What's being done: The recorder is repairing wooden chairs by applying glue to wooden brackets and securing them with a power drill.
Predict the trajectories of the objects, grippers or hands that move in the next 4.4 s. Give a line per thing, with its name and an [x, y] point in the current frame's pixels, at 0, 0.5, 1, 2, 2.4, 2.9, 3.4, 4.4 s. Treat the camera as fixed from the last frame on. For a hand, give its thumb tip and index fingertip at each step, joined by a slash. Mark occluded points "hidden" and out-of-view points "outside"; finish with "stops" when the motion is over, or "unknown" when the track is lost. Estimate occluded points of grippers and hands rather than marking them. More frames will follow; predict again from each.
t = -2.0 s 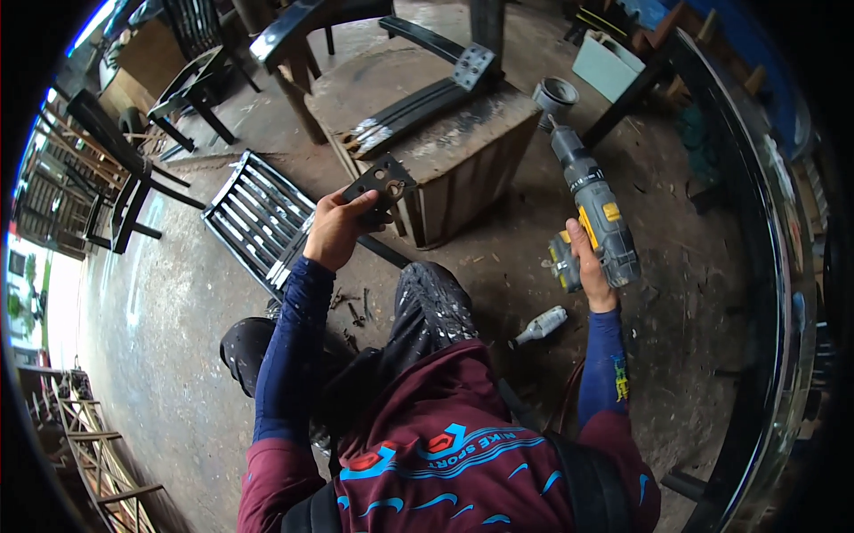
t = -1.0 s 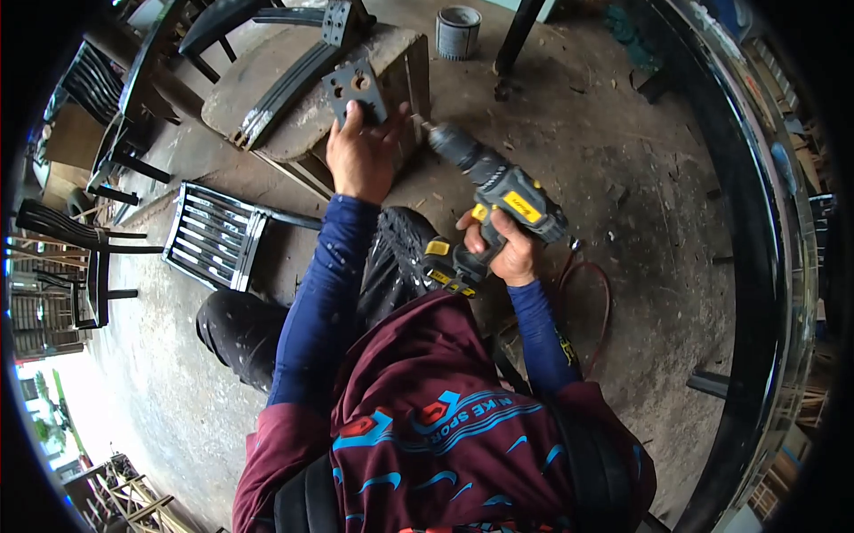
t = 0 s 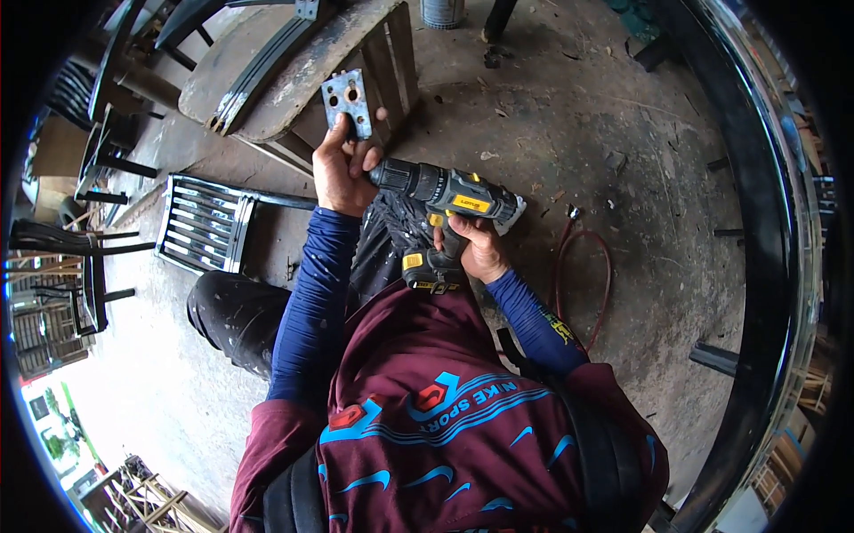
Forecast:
dark wooden corner bracket with holes: [347, 104] [339, 110] [349, 112] [328, 131] [236, 180] [256, 159] [229, 184] [307, 203]
grey and yellow cordless drill: [460, 195] [460, 198] [458, 210] [443, 228] [423, 254] [417, 248] [453, 161] [470, 203]
left hand: [339, 116]/[357, 102] [332, 120]/[353, 109] [338, 123]/[353, 110] [314, 142]/[333, 124] [240, 197]/[241, 157] [248, 171]/[259, 158] [219, 196]/[238, 187] [306, 205]/[310, 201]
right hand: [452, 217]/[445, 210] [450, 215]/[438, 212] [443, 238]/[421, 236] [425, 265]/[412, 249] [417, 280]/[411, 265] [412, 271]/[402, 260] [434, 186]/[440, 176] [477, 219]/[476, 207]

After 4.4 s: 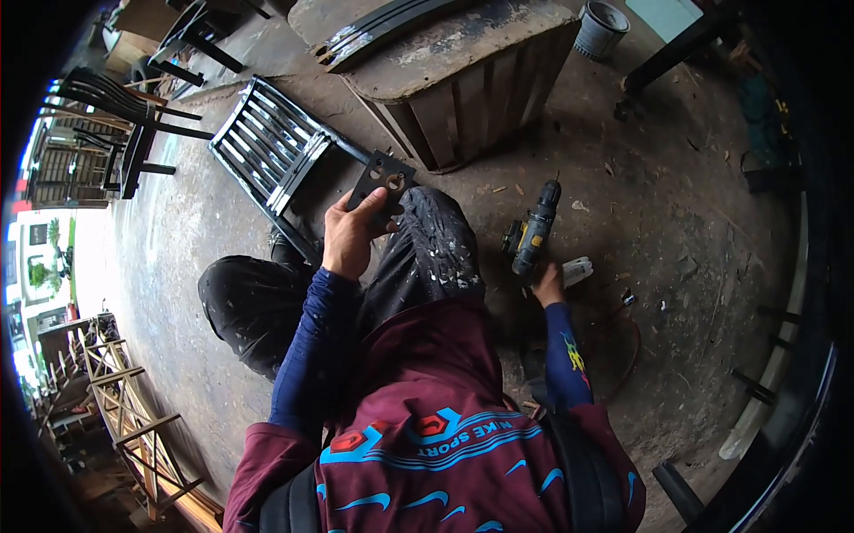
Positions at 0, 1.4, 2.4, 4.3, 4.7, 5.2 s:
dark wooden corner bracket with holes: [382, 187] [461, 158] [278, 162] [337, 149] [301, 56] [297, 51]
grey and yellow cordless drill: [534, 237] [534, 215] [534, 215] [505, 247] [510, 275] [528, 298]
left hand: [380, 189]/[385, 184] [471, 179]/[462, 165] [288, 180]/[290, 179] [334, 158]/[340, 152] [285, 52]/[296, 59] [281, 44]/[290, 53]
right hand: [535, 259]/[539, 247] [483, 196]/[496, 186] [344, 182]/[344, 175] [478, 269]/[479, 241] [485, 297]/[497, 294] [506, 315]/[522, 310]

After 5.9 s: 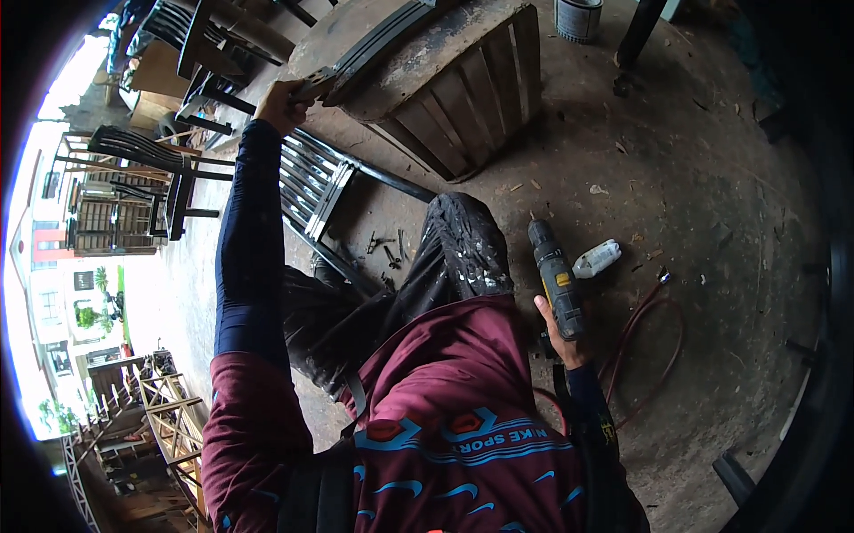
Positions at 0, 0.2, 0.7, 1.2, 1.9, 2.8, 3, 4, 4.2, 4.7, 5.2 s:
dark wooden corner bracket with holes: [312, 88] [313, 87] [314, 89] [300, 85] [304, 83] [330, 78] [342, 77] hidden hidden hidden [363, 85]
grey and yellow cordless drill: [558, 280] [556, 281] [548, 274] [555, 273] [560, 271] [539, 183] [496, 128] [368, 49] [387, 37] [375, 17] [405, 40]
left hand: [297, 79]/[307, 87] [299, 76]/[309, 87] [296, 79]/[306, 87] [284, 89]/[305, 89] [289, 86]/[304, 94] [310, 74]/[313, 81] [318, 83]/[318, 88] [385, 112]/[386, 116] [365, 108]/[363, 107] [365, 94]/[364, 101] [362, 84]/[360, 92]
right hand: [537, 299]/[550, 296] [536, 300]/[548, 296] [528, 291]/[538, 295] [532, 291]/[542, 290] [534, 293]/[540, 287] [511, 218]/[518, 197] [485, 168]/[495, 141] [398, 98]/[411, 101] [403, 92]/[413, 93] [393, 55]/[400, 57] [444, 56]/[438, 52]

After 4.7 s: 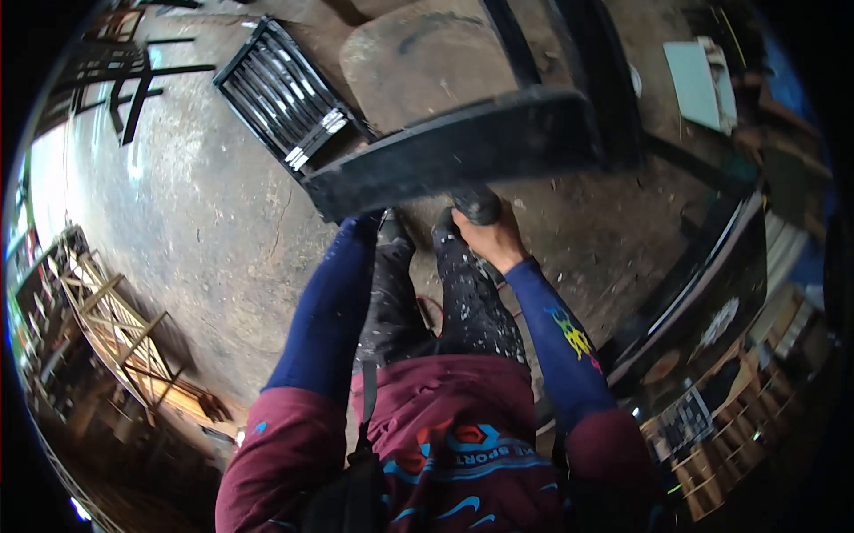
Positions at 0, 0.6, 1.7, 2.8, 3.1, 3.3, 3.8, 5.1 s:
grey and yellow cordless drill: [476, 204] [495, 198] [453, 181] [466, 178] [463, 173] [463, 180] [453, 178] [477, 191]
right hand: [457, 209]/[462, 202] [498, 250]/[499, 227] [463, 204]/[462, 185] [473, 209]/[475, 190] [462, 203]/[465, 189] [467, 205]/[470, 191] [459, 200]/[461, 183] [496, 249]/[493, 218]

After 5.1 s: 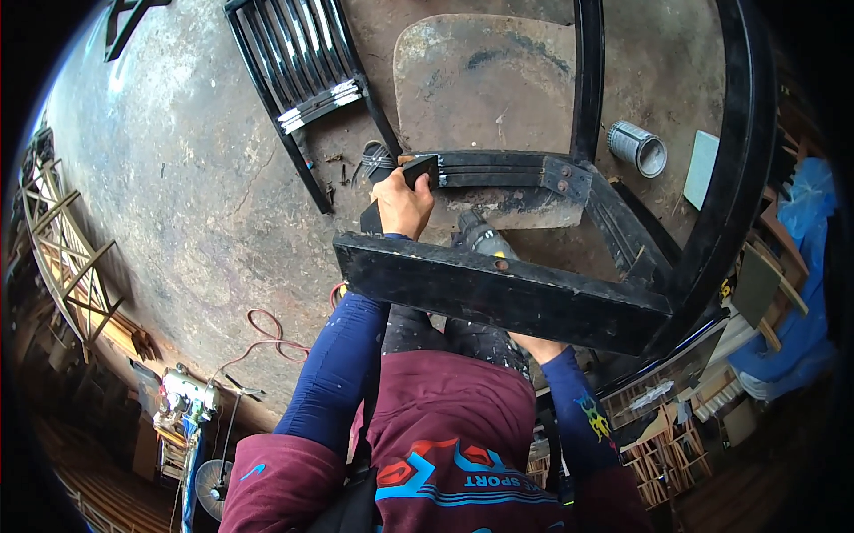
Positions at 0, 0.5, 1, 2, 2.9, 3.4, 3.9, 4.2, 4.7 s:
grey and yellow cordless drill: [491, 245] [496, 235] [498, 226] [500, 226] [486, 224] [475, 243] [480, 227] [484, 214] [532, 250]
right hand: [491, 309]/[499, 279] [485, 278]/[497, 252] [476, 253]/[485, 243] [478, 257]/[484, 252] [483, 251]/[490, 242] [489, 270]/[492, 249] [487, 260]/[490, 242] [485, 254]/[490, 237] [522, 277]/[530, 269]

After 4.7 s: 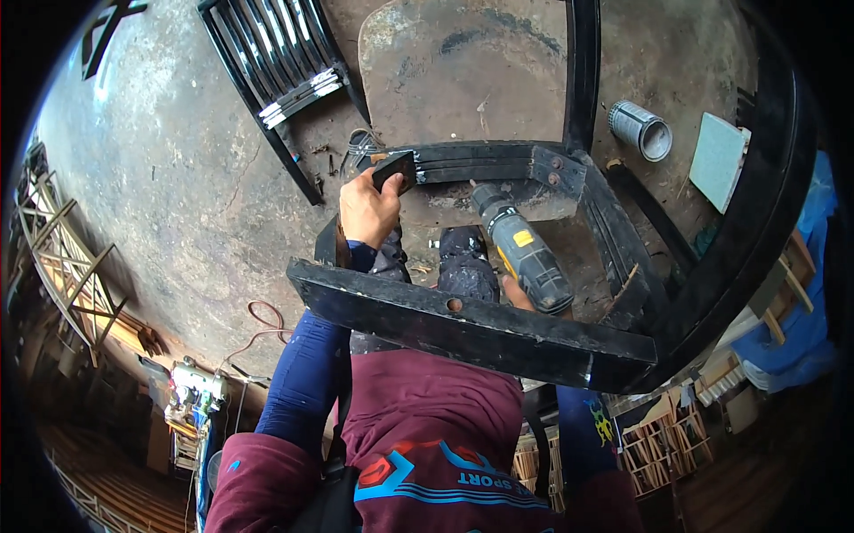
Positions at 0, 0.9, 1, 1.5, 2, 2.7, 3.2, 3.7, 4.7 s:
grey and yellow cordless drill: [522, 248] [475, 216] [479, 218] [482, 230] [481, 231] [488, 240] [513, 244] [481, 238] [479, 209]
right hand: [509, 278]/[519, 268] [463, 251]/[469, 239] [464, 254]/[473, 238] [455, 268]/[468, 254] [458, 264]/[473, 241] [472, 270]/[485, 243] [490, 263]/[513, 222] [467, 264]/[474, 239] [442, 238]/[443, 262]

